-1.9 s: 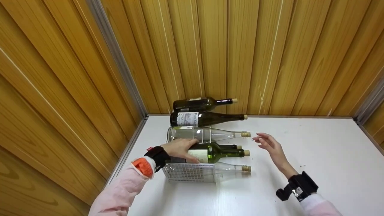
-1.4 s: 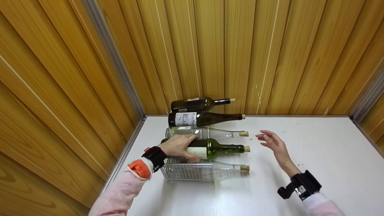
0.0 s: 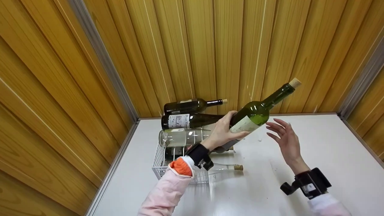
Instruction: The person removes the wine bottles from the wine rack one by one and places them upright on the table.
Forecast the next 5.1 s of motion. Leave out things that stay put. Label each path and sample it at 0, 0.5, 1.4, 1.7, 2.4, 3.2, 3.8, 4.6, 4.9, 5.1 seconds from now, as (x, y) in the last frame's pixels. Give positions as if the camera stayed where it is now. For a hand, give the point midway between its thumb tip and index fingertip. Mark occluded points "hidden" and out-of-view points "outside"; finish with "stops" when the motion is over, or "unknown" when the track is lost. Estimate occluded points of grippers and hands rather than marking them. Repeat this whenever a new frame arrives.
green wine bottle with cream label: (249, 119) (248, 121) (249, 136) (249, 142) (255, 146) (263, 147) (285, 139) (285, 124) stops
left hand: (246, 125) (248, 127) (252, 142) (254, 147) (259, 154) (260, 157) (256, 156) (255, 158) stops
right hand: (283, 124) (287, 121) (273, 109) (269, 102) (253, 114) (257, 117) (279, 116) (292, 100) (294, 99) (294, 98)

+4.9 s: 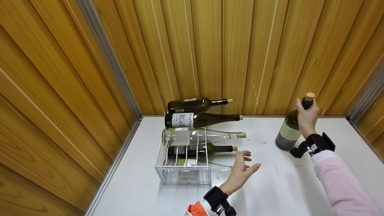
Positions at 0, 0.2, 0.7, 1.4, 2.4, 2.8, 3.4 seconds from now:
left hand: (259, 161) (259, 161) (260, 162) (259, 160) (255, 152) (244, 137) (213, 123)
right hand: (303, 101) (304, 101) (301, 97) (300, 96) (270, 110) (257, 131) (258, 148)

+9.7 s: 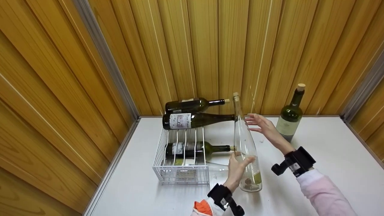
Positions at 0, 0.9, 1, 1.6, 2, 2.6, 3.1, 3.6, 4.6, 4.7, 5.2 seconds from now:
tall clear glass bottle: (245, 146) (251, 150) (251, 150) (254, 151) (258, 151) (270, 147) (274, 137) (273, 129) (269, 122) stops
left hand: (252, 158) (258, 162) (258, 162) (261, 164) (264, 165) (261, 162) (258, 165) stops
right hand: (254, 117) (244, 108) (244, 110) (248, 112) (252, 112) (261, 112) (270, 106) (279, 100) (278, 97) stops

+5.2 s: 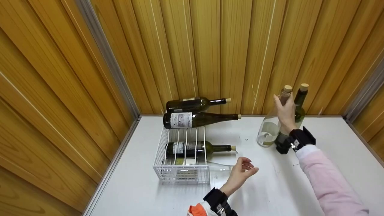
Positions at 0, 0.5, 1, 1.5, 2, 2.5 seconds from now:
right hand: (281, 97) (278, 94) (279, 93) (280, 92) (277, 93) (287, 83)

